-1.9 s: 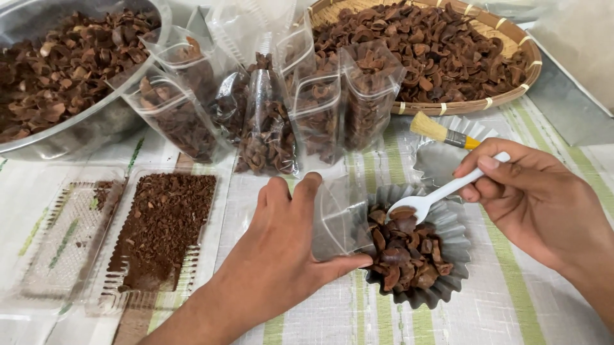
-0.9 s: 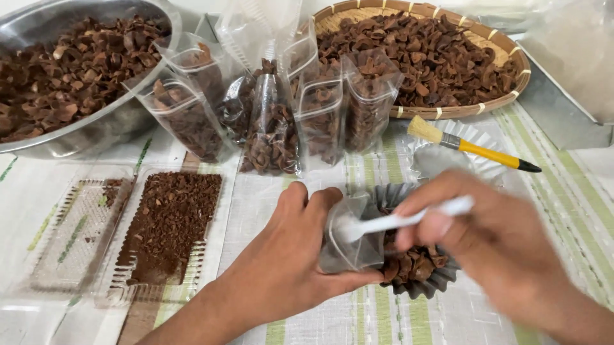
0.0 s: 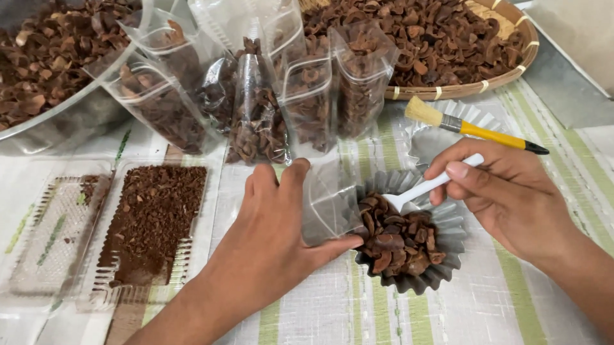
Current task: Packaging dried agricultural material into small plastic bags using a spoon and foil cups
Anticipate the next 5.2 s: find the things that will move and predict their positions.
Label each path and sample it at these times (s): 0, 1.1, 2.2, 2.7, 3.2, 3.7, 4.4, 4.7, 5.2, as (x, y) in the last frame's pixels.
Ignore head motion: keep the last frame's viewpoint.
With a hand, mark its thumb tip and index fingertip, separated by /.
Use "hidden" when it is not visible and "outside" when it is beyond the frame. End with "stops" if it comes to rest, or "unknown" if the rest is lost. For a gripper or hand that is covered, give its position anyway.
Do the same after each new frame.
white plastic spoon: (432, 183) (444, 171) (504, 181) (498, 171) (469, 188) (446, 178) (445, 172) (460, 169) (478, 178)
small clear zip bag: (327, 204) (327, 206) (338, 226) (341, 224) (340, 223) (340, 223) (334, 214) stops
left hand: (359, 246)/(311, 168) (359, 249)/(312, 171) (366, 275)/(327, 191) (367, 277)/(329, 189) (368, 276)/(329, 193) (368, 276)/(329, 192) (364, 266)/(324, 184) (364, 262)/(326, 186) (362, 262)/(322, 183)
right hand: (457, 171)/(433, 173) (488, 137)/(463, 151) (576, 143)/(537, 157) (537, 145)/(507, 158) (490, 167)/(465, 179) (478, 149)/(452, 161) (488, 138)/(459, 152) (506, 126)/(477, 146) (547, 180)/(499, 177)

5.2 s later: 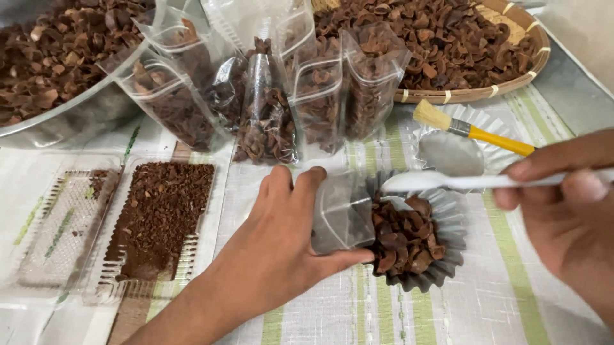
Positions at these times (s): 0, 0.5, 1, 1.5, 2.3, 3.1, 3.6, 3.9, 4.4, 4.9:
white plastic spoon: (489, 181) (449, 188) (463, 188) (439, 190) (440, 179) (432, 208) (471, 187) (463, 175) (446, 185) (435, 187)
small clear zip bag: (341, 215) (332, 202) (335, 206) (338, 208) (335, 206) (346, 224) (344, 220) (341, 211) stops
left hand: (369, 263)/(330, 183) (361, 245)/(316, 169) (364, 248)/(319, 173) (367, 251)/(323, 181) (362, 247)/(320, 176) (374, 282)/(339, 189) (371, 266)/(335, 187) (369, 254)/(326, 183) stops
right hand: (560, 185)/(511, 180) (497, 188)/(461, 178) (504, 179)/(470, 182) (468, 173)/(443, 179) (481, 151)/(461, 161) (476, 215)/(438, 206) (514, 190)/(480, 182) (507, 170)/(473, 164) (477, 166)/(449, 169) (462, 161)/(442, 176)

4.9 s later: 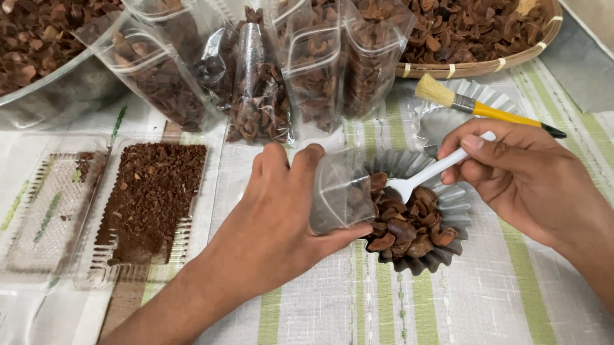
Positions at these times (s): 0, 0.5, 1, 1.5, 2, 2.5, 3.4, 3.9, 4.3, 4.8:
white plastic spoon: (437, 168) (441, 165) (426, 189) (406, 234) (468, 154) (437, 175) (449, 155) (421, 209) (449, 185) (452, 156)
small clear zip bag: (339, 193) (339, 192) (346, 208) (353, 220) (348, 211) (348, 209) (334, 192) (343, 205) (344, 203) (337, 189)
left hand: (368, 237)/(323, 164) (365, 236)/(321, 163) (373, 259)/(340, 174) (377, 273)/(342, 178) (372, 266)/(336, 179) (371, 261)/(335, 177) (358, 228)/(319, 165) (367, 246)/(332, 166) (362, 241)/(331, 170) (360, 224)/(320, 162)
right hand: (467, 140)/(445, 156) (490, 130)/(467, 141) (478, 158)/(443, 176) (436, 237)/(401, 229) (512, 138)/(481, 139) (465, 153)/(439, 164) (497, 123)/(470, 137) (467, 214)/(421, 199) (498, 179)/(450, 183) (481, 145)/(454, 147)

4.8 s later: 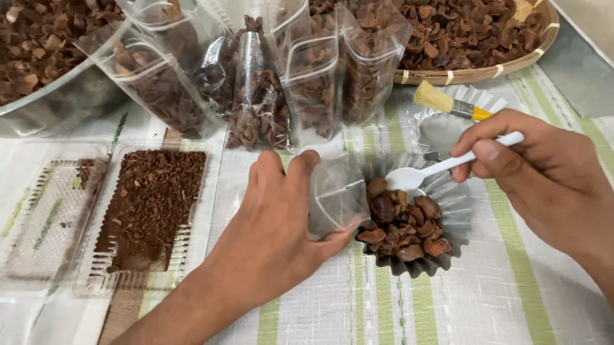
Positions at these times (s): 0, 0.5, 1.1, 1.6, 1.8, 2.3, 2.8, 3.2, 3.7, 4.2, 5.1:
white plastic spoon: (451, 162) (436, 170) (433, 175) (433, 176) (433, 176) (450, 171) (427, 170) (430, 175) (432, 171) (442, 161) (398, 229)
small clear zip bag: (336, 196) (335, 196) (336, 196) (336, 196) (336, 195) (335, 195) (335, 195) (334, 195) (335, 196) (333, 195) (356, 230)
left hand: (359, 231)/(319, 168) (359, 233)/(319, 170) (359, 231)/(319, 167) (360, 233)/(318, 168) (361, 232)/(320, 167) (360, 232)/(319, 165) (362, 228)/(317, 163) (363, 231)/(318, 164) (361, 230)/(318, 163) (358, 231)/(316, 163) (375, 298)/(346, 189)
right hand: (480, 151)/(454, 152) (472, 153)/(446, 157) (462, 152)/(440, 161) (462, 147)/(442, 161) (463, 150)/(441, 162) (479, 150)/(453, 158) (460, 156)/(432, 160) (460, 155)/(435, 168) (462, 146)/(442, 161) (481, 134)/(457, 144) (427, 219)/(394, 217)

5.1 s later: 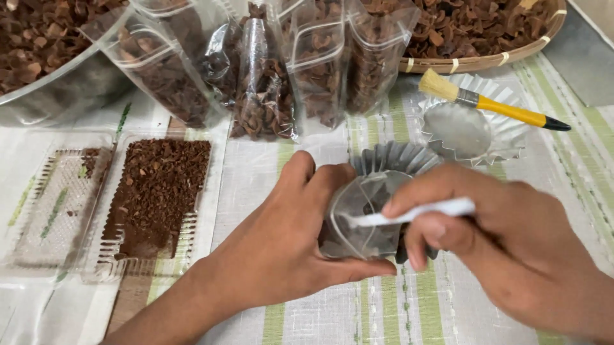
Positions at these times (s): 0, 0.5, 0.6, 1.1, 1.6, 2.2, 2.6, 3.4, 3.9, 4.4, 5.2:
white plastic spoon: (405, 215) (431, 205) (459, 183) (475, 172) (473, 184) (493, 171) (485, 199) (456, 165) (467, 160) (454, 170) (440, 152)
small clear zip bag: (363, 217) (360, 217) (357, 210) (348, 200) (355, 205) (349, 194) (350, 193) (342, 182) (344, 181) (317, 156) (317, 156)
left hand: (381, 282)/(353, 177) (372, 259)/(350, 174) (372, 251)/(348, 173) (372, 241)/(338, 171) (377, 256)/(341, 169) (374, 241)/(334, 159) (375, 240)/(336, 161) (365, 221)/(320, 150) (370, 214)/(322, 152) (341, 187)/(289, 126) (343, 184)/(290, 132)
right hand: (434, 204)/(401, 204) (467, 206)/(418, 207) (524, 176)/(470, 174) (542, 183)/(484, 171) (497, 148)/(469, 168) (576, 125)/(542, 129) (497, 204)/(476, 192) (483, 136)/(461, 152) (495, 137)/(472, 152) (493, 168)/(470, 153) (474, 153)/(448, 146)

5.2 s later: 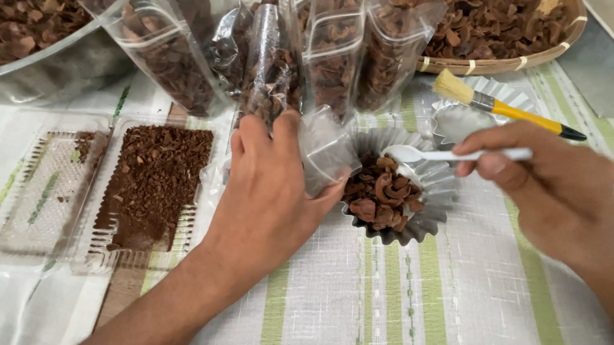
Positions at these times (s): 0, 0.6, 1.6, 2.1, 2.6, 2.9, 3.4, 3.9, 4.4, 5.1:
white plastic spoon: (453, 155) (474, 155) (434, 164) (445, 154) (495, 143) (416, 234) (429, 235) (460, 159) (434, 159) (433, 164)
small clear zip bag: (325, 152) (329, 154) (331, 156) (332, 158) (354, 186) (368, 215) (370, 215) (328, 157) stops
left hand: (350, 183)/(298, 126) (352, 187)/(303, 128) (354, 185)/(303, 131) (354, 193)/(307, 133) (380, 226)/(341, 163) (386, 266)/(357, 172) (385, 262)/(355, 172) (352, 186)/(298, 139) (352, 188)/(297, 140) (353, 189)/(297, 148)
right hand: (490, 158)/(461, 149) (504, 144)/(474, 145) (479, 142)/(446, 151) (495, 135)/(466, 140) (564, 116)/(534, 128) (443, 246)/(405, 222) (468, 240)/(427, 225) (496, 167)/(466, 152) (461, 149)/(435, 163) (466, 144)/(445, 154)

